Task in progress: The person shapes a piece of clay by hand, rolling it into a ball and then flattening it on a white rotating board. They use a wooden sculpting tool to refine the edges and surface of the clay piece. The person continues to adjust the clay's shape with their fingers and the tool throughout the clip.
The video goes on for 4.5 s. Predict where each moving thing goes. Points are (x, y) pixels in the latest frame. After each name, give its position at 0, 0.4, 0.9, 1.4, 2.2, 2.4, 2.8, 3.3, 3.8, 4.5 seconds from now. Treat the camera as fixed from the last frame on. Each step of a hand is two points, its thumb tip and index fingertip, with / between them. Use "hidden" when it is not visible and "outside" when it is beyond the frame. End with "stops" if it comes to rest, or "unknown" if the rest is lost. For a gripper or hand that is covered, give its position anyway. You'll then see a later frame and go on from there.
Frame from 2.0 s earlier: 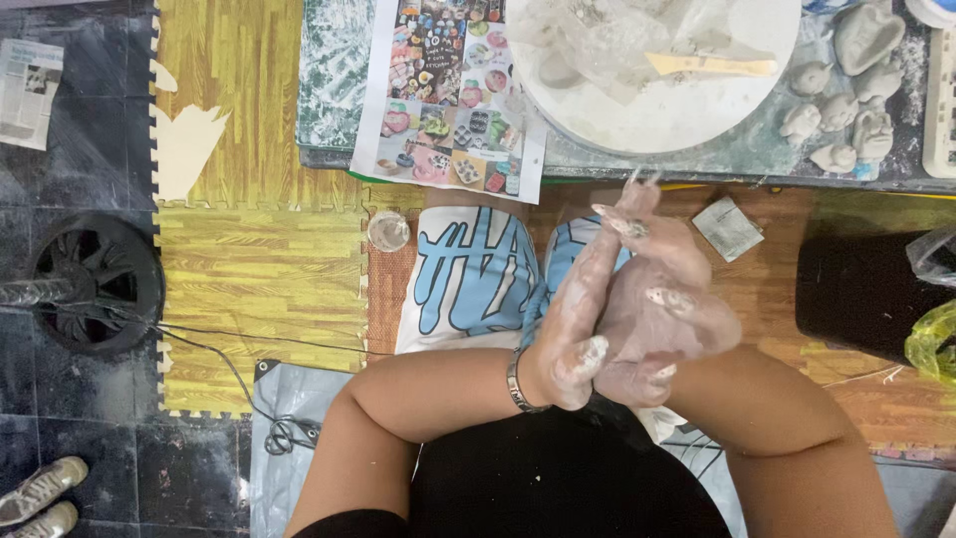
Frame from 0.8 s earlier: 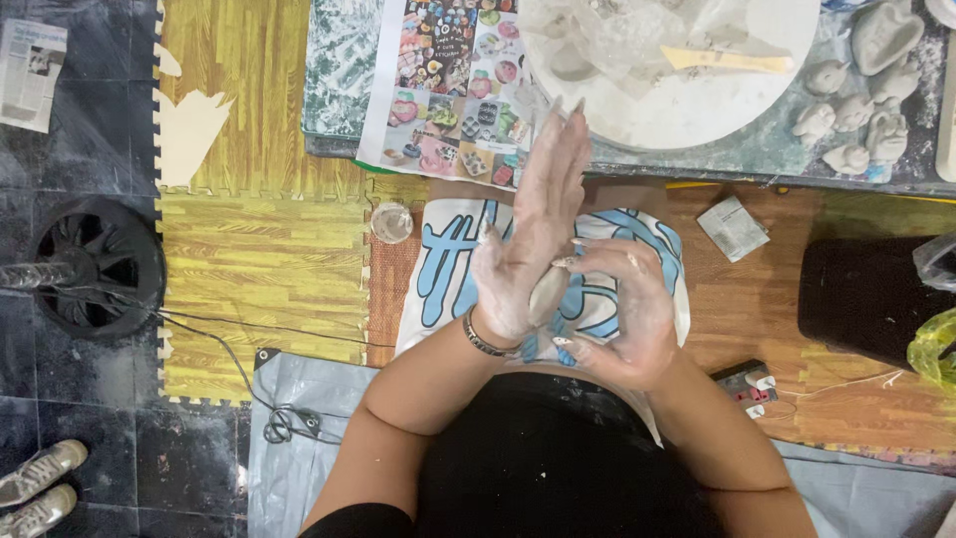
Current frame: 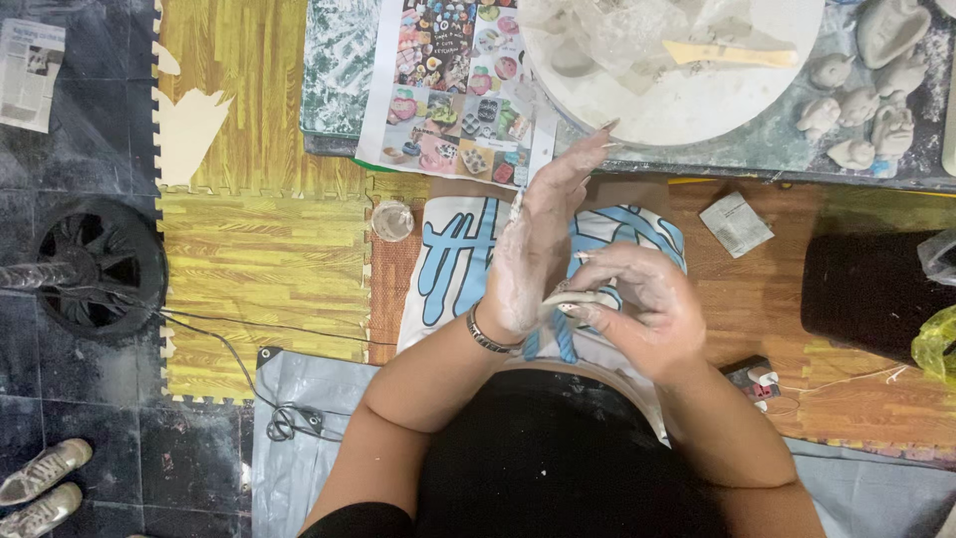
flat grey clay piece: (574, 300) (601, 283) (622, 236) (600, 238) (618, 239) (618, 243) (616, 247) (628, 230) (591, 231) (604, 230)
left hand: (515, 211)/(590, 168) (543, 187)/(596, 176) (600, 241)/(615, 243) (593, 241)/(608, 240) (611, 246)/(615, 199) (609, 245)/(594, 188) (605, 241)/(609, 217) (602, 249)/(621, 211) (589, 238)/(605, 225) (605, 241)/(599, 238)
right hand: (580, 315)/(598, 259) (616, 288)/(634, 256) (625, 249)/(626, 208) (621, 236)/(613, 221) (630, 244)/(613, 231) (632, 254)/(610, 236) (622, 254)/(602, 252) (627, 236)/(607, 225) (683, 234)/(613, 255) (611, 233)/(601, 222)

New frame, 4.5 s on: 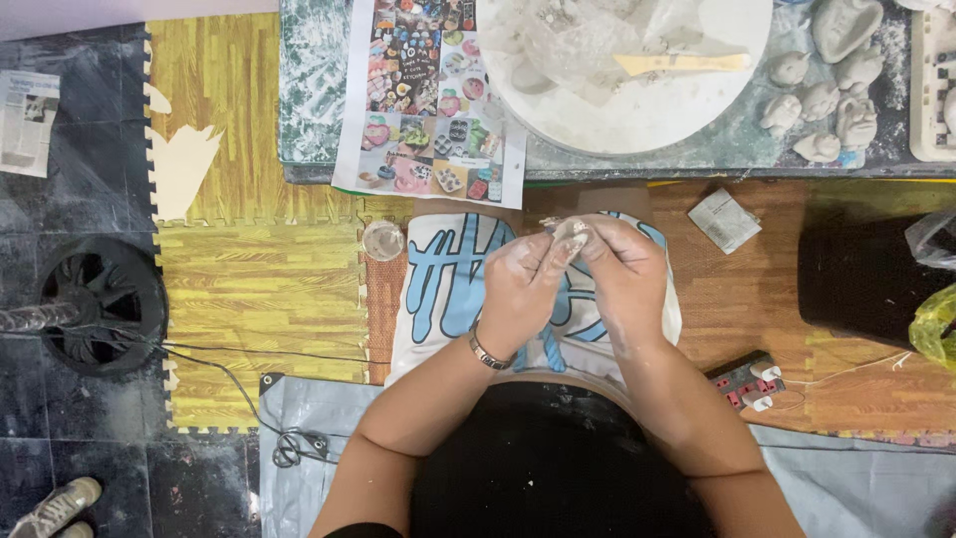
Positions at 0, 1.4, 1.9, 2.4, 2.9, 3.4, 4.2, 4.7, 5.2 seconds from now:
flat grey clay piece: (572, 235) (571, 235) (573, 235) (591, 235) (584, 238) (557, 235) (605, 232) (572, 240) (517, 181)
left hand: (571, 245)/(568, 242) (578, 248)/(558, 264) (551, 240)/(557, 239) (567, 246)/(572, 213) (568, 253)/(583, 210) (542, 232)/(544, 251) (571, 264)/(553, 189) (581, 244)/(590, 229) (517, 178)/(532, 178)
right hand: (580, 237)/(571, 228) (588, 227)/(570, 220) (590, 221)/(565, 213) (580, 234)/(583, 218) (576, 245)/(577, 232) (572, 252)/(560, 214) (614, 232)/(600, 234) (601, 241)/(594, 264) (596, 139)/(626, 58)

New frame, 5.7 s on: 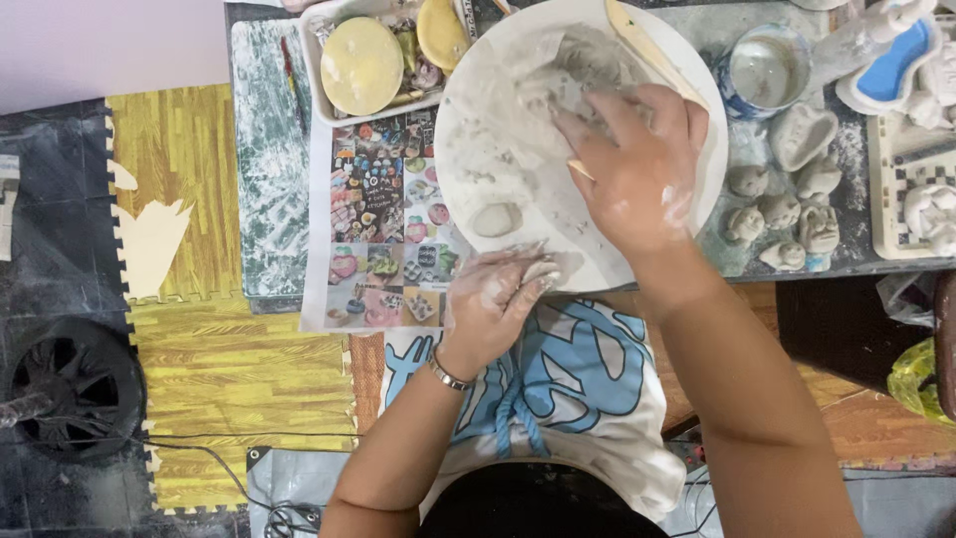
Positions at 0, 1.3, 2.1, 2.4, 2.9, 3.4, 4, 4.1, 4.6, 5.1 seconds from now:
flat grey clay piece: (539, 273) hidden (527, 290) (522, 290) stops
wooden sculpting knife with angled tip: (583, 170) (642, 198) (623, 133) (626, 144) (657, 160) (681, 160) (623, 259) (631, 242) (668, 180) (635, 224)
left hand: (543, 280)/(549, 263) (560, 275)/(561, 256) (526, 298)/(531, 283) (521, 296)/(525, 285) (521, 290)/(526, 282) (527, 291)/(533, 277) (523, 283)/(524, 271) stops
right hand: (583, 170)/(568, 127) (605, 214)/(638, 125) (669, 181)/(648, 158) (673, 166)/(655, 128) (686, 181)/(688, 135) (706, 197)/(711, 176) (664, 273)/(643, 262) (671, 256)/(653, 253) (706, 205)/(691, 195) (660, 246)/(655, 212)

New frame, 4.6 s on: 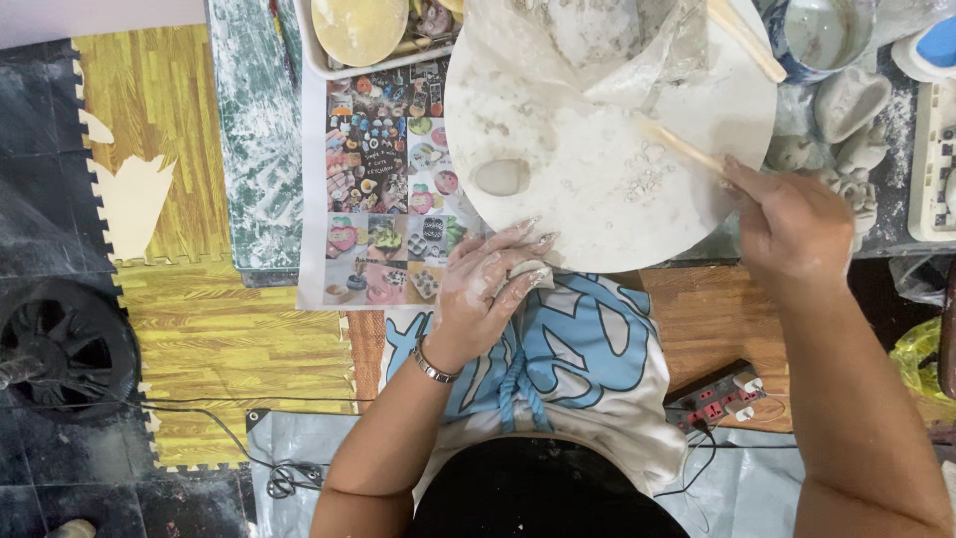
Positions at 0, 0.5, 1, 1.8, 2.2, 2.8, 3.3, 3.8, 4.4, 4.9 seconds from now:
wooden sculpting knife with angled tip: (707, 161) (667, 215) (645, 208) (681, 140) (667, 178) (714, 182) (666, 253) (660, 245) (663, 249) (687, 211)
right hand: (744, 189)/(729, 178) (691, 237)/(690, 200) (675, 219)/(655, 206) (721, 175)/(711, 149) (702, 207)/(692, 179) (768, 197)/(742, 173) (724, 257)/(692, 228) (728, 241)/(685, 213) (712, 264)/(682, 237) (727, 221)/(715, 203)

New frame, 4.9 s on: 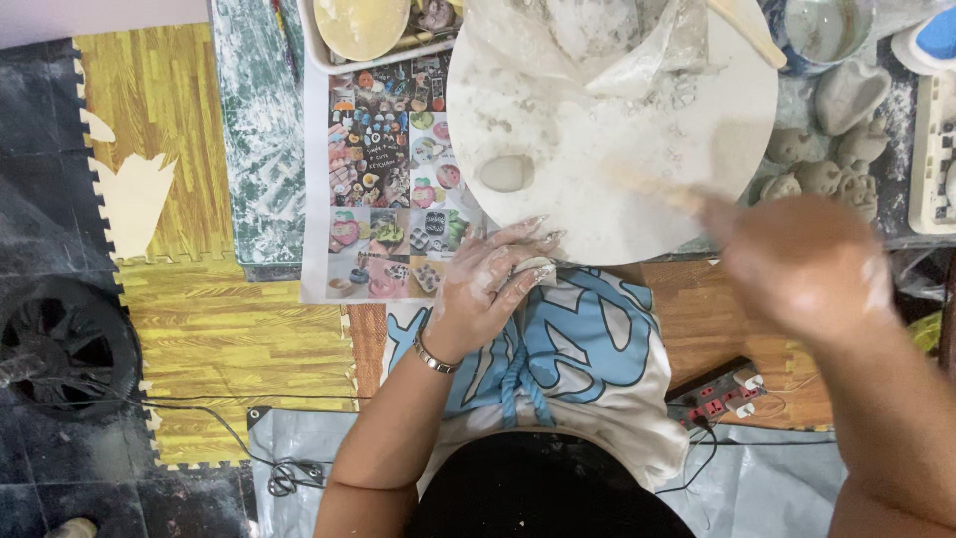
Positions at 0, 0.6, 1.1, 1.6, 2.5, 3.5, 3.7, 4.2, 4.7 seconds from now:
flat grey clay piece: (538, 271) (538, 271) (538, 266) (530, 261) (528, 262) (570, 259) hidden hidden hidden
wooden sculpting knife with angled tip: (692, 200) (690, 163) (727, 130) (754, 148) (703, 175) (643, 172) (679, 142) (704, 160) (698, 167)
left hand: (539, 274)/(545, 257) (540, 276)/(549, 260) (537, 271)/(543, 250) (527, 264)/(532, 244) (531, 264)/(533, 250) (571, 267)/(564, 241) (588, 240)/(578, 191) (583, 246)/(610, 189) (585, 242)/(613, 186)
right hand: (731, 210)/(719, 193) (701, 168)/(719, 166) (778, 152)/(760, 137) (796, 174)/(785, 161) (756, 184)/(733, 175) (672, 181)/(665, 161) (689, 154)/(688, 138) (723, 189)/(730, 169) (719, 191)/(727, 172)

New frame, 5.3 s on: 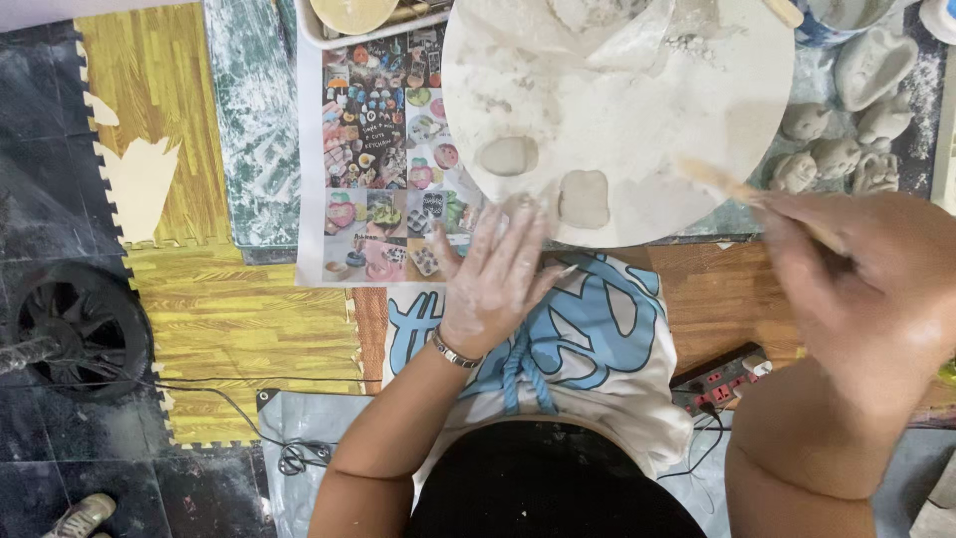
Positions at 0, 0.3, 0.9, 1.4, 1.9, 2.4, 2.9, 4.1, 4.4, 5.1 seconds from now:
wooden sculpting knife with angled tip: (762, 205) (739, 207) (756, 229) (757, 273) (752, 211) (696, 212) (686, 216) (754, 205) (738, 193) (735, 219)
left hand: (564, 265)/(540, 208) (579, 240)/(602, 198) (603, 265)/(597, 220) (608, 288)/(589, 246) (593, 276)/(594, 236) (586, 270)/(595, 238) (580, 271)/(594, 239) (610, 291)/(614, 247) stops
right hand: (787, 221)/(793, 203) (696, 177)/(697, 153) (715, 206)/(715, 206) (689, 272)/(675, 259) (689, 215)/(673, 200) (627, 197)/(631, 202) (621, 197)/(629, 202) (693, 189)/(681, 197) (677, 171)/(670, 187) (674, 193)/(667, 217)

